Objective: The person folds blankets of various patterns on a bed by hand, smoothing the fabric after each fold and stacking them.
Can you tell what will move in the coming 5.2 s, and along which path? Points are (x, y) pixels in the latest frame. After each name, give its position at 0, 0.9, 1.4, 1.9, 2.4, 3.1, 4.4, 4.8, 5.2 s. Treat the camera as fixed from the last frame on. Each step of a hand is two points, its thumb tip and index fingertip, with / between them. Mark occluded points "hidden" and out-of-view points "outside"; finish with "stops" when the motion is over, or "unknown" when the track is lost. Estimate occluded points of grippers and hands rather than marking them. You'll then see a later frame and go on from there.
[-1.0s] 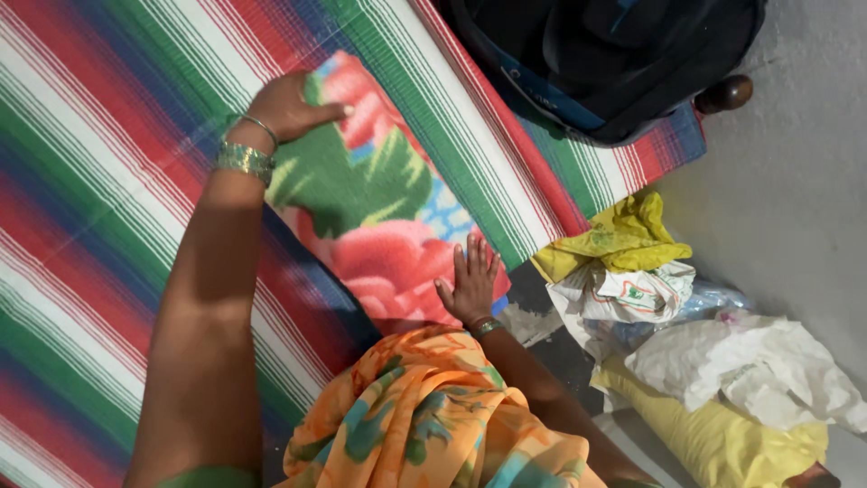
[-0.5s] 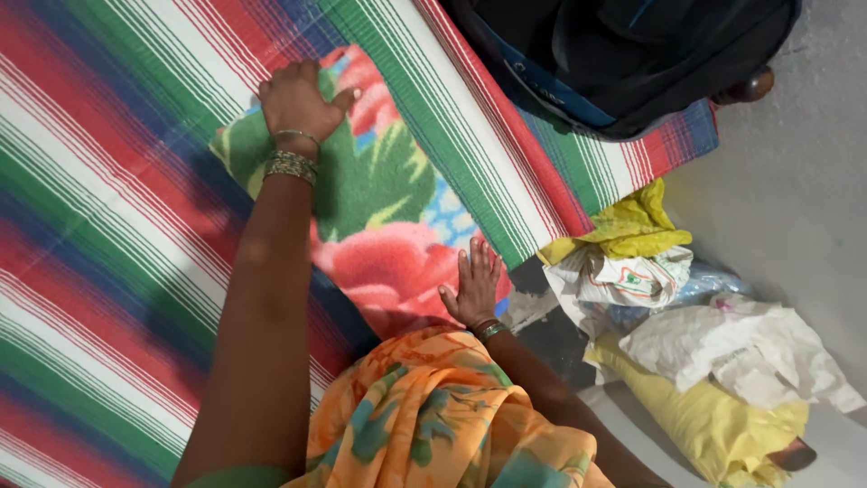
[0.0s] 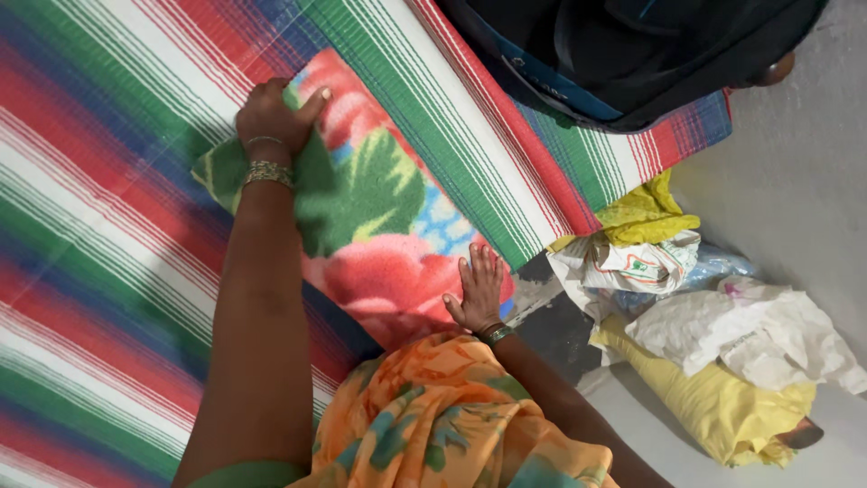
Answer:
red and green floral fleece blanket: (359, 203) (351, 207) (349, 217) (353, 213) (354, 209) (375, 181) (386, 168) (358, 161) (365, 147)
left hand: (327, 93)/(285, 81) (393, 176)/(358, 131) (420, 199)/(394, 151) (393, 152)/(371, 117) (401, 132)/(377, 105) (442, 261)/(429, 221) (408, 224)/(369, 213) (368, 240)/(345, 238) (367, 249)/(360, 248)
right hand: (443, 293)/(461, 256) (440, 286)/(457, 248) (444, 288)/(458, 251) (447, 293)/(460, 256) (446, 292)/(460, 255) (451, 224)/(474, 185) (415, 233)/(426, 171) (377, 272)/(359, 231) (396, 259)/(380, 235)

